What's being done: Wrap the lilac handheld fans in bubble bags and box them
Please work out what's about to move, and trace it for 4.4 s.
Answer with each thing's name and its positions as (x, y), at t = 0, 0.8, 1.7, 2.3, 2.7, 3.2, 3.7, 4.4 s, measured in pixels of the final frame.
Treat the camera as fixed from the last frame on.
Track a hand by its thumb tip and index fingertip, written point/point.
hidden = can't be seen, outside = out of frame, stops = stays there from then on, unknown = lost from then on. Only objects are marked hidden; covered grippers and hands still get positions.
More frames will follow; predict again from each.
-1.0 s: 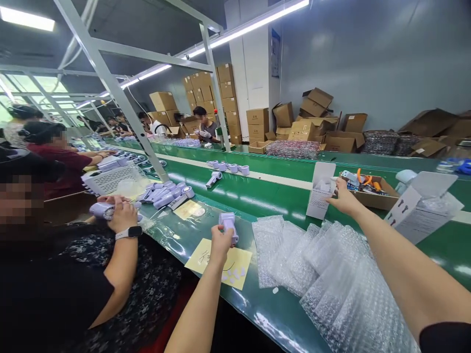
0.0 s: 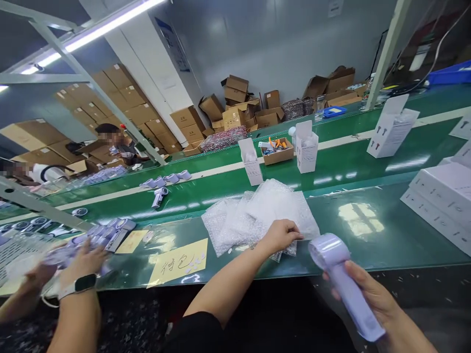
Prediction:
white fan box: hidden hidden hidden hidden (461, 219) (360, 232) (325, 261) (192, 277)
lilac handheld fan: (346, 282) (348, 255) (361, 192) (378, 175) (327, 195) (283, 199) (276, 203) (200, 191)
clear bubble bag: (298, 218) (335, 207) (341, 193) (344, 180) (302, 192) (276, 192) (278, 193) (215, 182)
left hand: (301, 237)/(300, 237) (306, 226)/(310, 224) (334, 181)/(331, 185) (350, 198)/(332, 156) (302, 183)/(293, 169) (267, 176)/(261, 169) (265, 180)/(259, 177) (200, 172)/(198, 169)
right hand: (338, 259)/(330, 256) (335, 234)/(334, 234) (348, 189)/(348, 190) (352, 164)/(345, 161) outside (385, 259)/(383, 265) (347, 250)/(346, 255) (249, 252)/(249, 254)

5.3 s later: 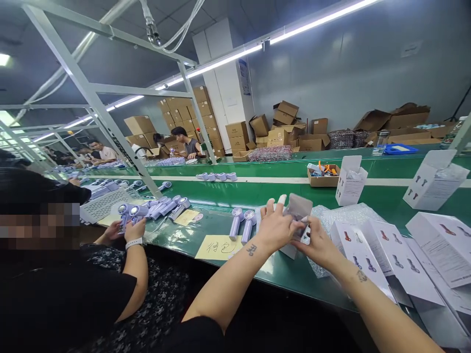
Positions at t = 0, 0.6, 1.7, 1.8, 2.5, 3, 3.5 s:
white fan box: (294, 226) (292, 171) (301, 175) stops
lilac handheld fan: (248, 226) (249, 220) (309, 287) (309, 285) (316, 277) (318, 284) (305, 229)
clear bubble bag: hidden (275, 224) (280, 230) (279, 227) (293, 231) (296, 242) (299, 227)
left hand: (304, 225)/(299, 222) (251, 233)/(247, 226) (284, 243)/(287, 245) (286, 242)/(289, 244) (289, 246)/(291, 251) (292, 268)/(301, 268) (294, 211)/(292, 215)
right hand: (293, 237)/(300, 221) (298, 183)/(301, 168) (307, 278)/(302, 263) (306, 273)/(302, 255) (309, 259)/(308, 249) (309, 258)/(310, 248) (307, 229)/(309, 229)

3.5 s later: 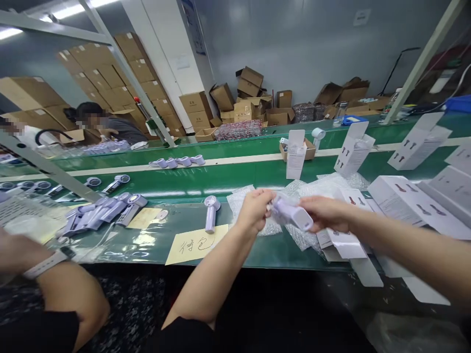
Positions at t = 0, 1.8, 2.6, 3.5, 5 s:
white fan box: (405, 201) (405, 201) (405, 201) (410, 205) (293, 163)
lilac handheld fan: (291, 213) (259, 212) (238, 229) (284, 214) (289, 135)
clear bubble bag: (283, 211) (255, 210) (234, 228) (277, 211) (284, 137)
left hand: (278, 196)/(277, 200) (247, 194)/(240, 194) (221, 210)/(214, 206) (277, 194)/(266, 190) (271, 130)/(267, 129)
right hand: (293, 212)/(295, 212) (319, 185)/(322, 185) (276, 205)/(260, 189) outside/(460, 222) (296, 159)/(294, 146)

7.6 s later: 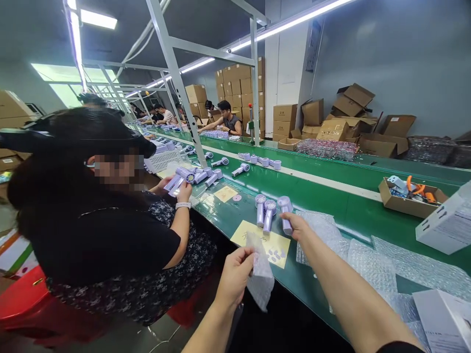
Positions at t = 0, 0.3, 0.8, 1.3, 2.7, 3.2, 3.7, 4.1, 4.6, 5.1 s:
white fan box: (445, 319) (445, 319) (445, 319) (445, 319) (445, 319) (445, 319) (445, 319) outside outside (393, 259)
lilac handheld fan: (315, 248) (338, 269) outside outside outside (460, 270) (460, 267) (363, 237) (355, 237) (366, 211)
clear bubble bag: (259, 270) (265, 229) (345, 301) (392, 281) (377, 270) outside outside (380, 236) (370, 235) (381, 210)
left hand: (259, 252)/(261, 256) (288, 243)/(292, 240) (350, 307)/(357, 319) (378, 340)/(390, 350) (348, 312)/(359, 309) (434, 256)/(437, 246) outside/(470, 249) (363, 204)/(349, 200) (354, 208)/(342, 207) (344, 180)/(340, 181)

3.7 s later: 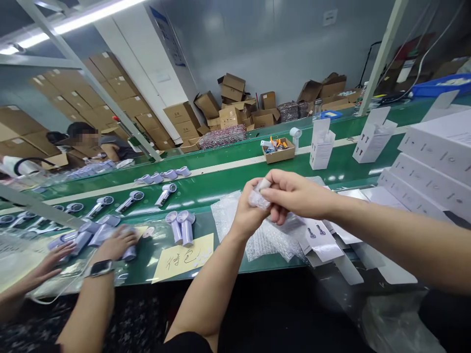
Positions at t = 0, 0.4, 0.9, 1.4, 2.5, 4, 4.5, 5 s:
white fan box: (316, 236) (307, 215) (306, 210) (262, 203) (259, 208) (323, 143) stops
lilac handheld fan: (260, 195) (235, 204) (231, 207) (216, 189) (259, 185) hidden hidden hidden
lilac handheld fan: hidden hidden hidden hidden (203, 213) (203, 213) (209, 214) (214, 215)
clear bubble bag: (260, 194) (230, 202) (226, 205) (210, 188) (262, 177) hidden hidden hidden
clear bubble bag: (313, 183) (313, 183) (313, 183) (313, 183) (313, 183) (274, 176) (172, 240) (185, 238)
left hand: (275, 200)/(258, 183) (215, 185)/(212, 185) (213, 190)/(211, 192) (178, 179)/(185, 178) (265, 182)/(259, 177) (254, 165)/(253, 163) (147, 253)/(149, 237) (175, 242)/(180, 235)
right hand: (267, 185)/(268, 189) (304, 252)/(295, 256) (303, 238)/(289, 238) (275, 193)/(273, 194) (261, 208)/(263, 188) (310, 133)/(311, 123) unknown

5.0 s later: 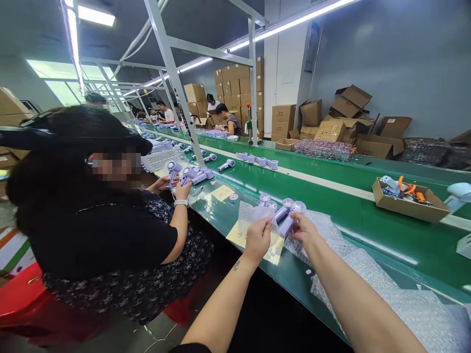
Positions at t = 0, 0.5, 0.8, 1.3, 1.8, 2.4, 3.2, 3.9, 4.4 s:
lilac handheld fan: (291, 218) (353, 311) (373, 322) (391, 331) (401, 335) (406, 321) (411, 322) (461, 257) (457, 264)
clear bubble bag: (256, 218) (348, 236) (398, 262) (438, 261) outside outside outside outside outside
left hand: (270, 223)/(274, 220) (349, 258)/(359, 260) (379, 277)/(387, 280) (380, 289)/(393, 283) (414, 292)/(417, 293) (384, 277)/(389, 279) (428, 288)/(404, 266) outside outside
right hand: (284, 207)/(281, 210) (364, 316)/(355, 285) (397, 320)/(396, 284) (426, 334)/(425, 321) (429, 333)/(431, 309) (456, 318)/(453, 312) (458, 309)/(452, 305) outside outside

